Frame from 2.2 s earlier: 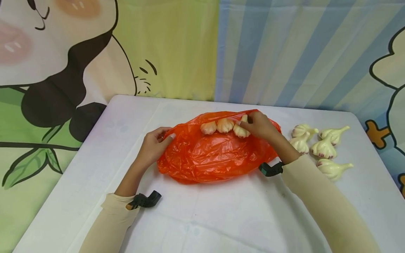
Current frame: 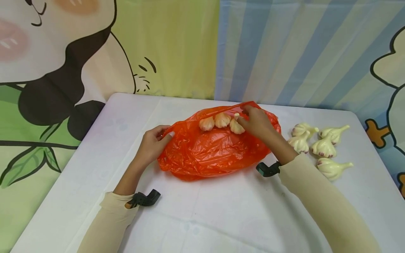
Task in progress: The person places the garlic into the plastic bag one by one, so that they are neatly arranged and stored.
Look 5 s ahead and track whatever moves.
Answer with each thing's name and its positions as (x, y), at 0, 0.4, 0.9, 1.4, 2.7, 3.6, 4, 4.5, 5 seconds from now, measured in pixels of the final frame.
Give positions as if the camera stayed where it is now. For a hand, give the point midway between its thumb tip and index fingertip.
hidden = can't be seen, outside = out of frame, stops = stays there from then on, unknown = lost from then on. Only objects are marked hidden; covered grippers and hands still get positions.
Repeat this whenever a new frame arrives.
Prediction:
right hand: (237, 113) (234, 120) (241, 118) (257, 118) (311, 126) (300, 134) (295, 137) (294, 140) (296, 132)

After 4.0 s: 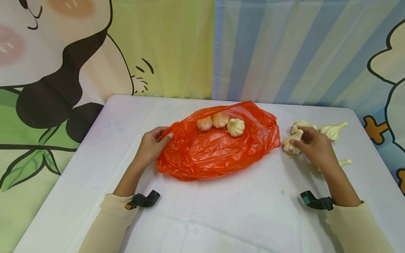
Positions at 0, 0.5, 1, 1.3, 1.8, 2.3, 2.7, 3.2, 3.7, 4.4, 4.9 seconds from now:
white garlic bulb: (292, 144) (290, 146) (290, 141) (293, 130) (270, 120) (247, 124) (229, 132) (217, 134) (206, 136) (199, 136) (197, 138)
right hand: (293, 135) (293, 138) (293, 130) (297, 119) (270, 111) (245, 118) (223, 127) (211, 129) (200, 131) (194, 131) (192, 130)

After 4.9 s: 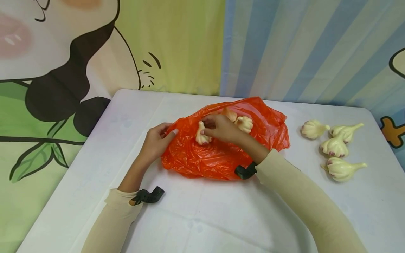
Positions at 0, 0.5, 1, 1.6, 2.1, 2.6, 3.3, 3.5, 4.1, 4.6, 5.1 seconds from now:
right hand: (199, 127) (201, 126) (205, 125) (215, 124) (233, 131) (257, 141) (291, 150) (302, 152) (345, 156) (372, 157) (366, 161)

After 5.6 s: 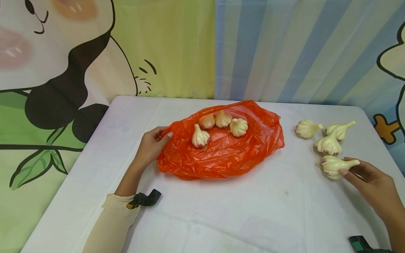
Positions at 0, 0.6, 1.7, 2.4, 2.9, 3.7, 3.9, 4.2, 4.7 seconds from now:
white garlic bulb: (335, 167) (332, 168) (324, 160) (293, 150) (271, 148) (248, 138) (240, 138) (232, 136) (219, 133)
right hand: (344, 165) (340, 166) (333, 158) (303, 147) (282, 146) (253, 136) (245, 135) (235, 134) (220, 131)

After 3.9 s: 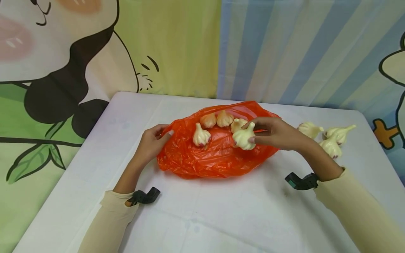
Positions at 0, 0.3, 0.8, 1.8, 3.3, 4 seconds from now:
white garlic bulb: (244, 138) (236, 136) (222, 133) (219, 132) stops
right hand: (247, 136) (236, 134) (222, 131) (216, 127) (231, 120) (252, 122)

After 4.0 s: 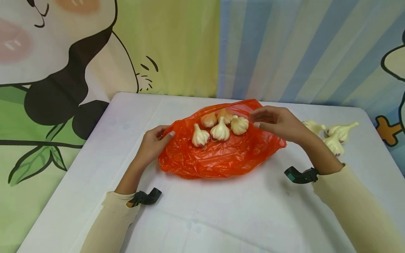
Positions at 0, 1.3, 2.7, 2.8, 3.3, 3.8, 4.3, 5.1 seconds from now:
white garlic bulb: (333, 145) (333, 145) (328, 144) (328, 144) (326, 146) (329, 143) (330, 137) (311, 128)
right hand: (253, 121) (321, 129) (335, 137) (333, 137) (331, 144) (332, 141) (332, 135) (308, 127)

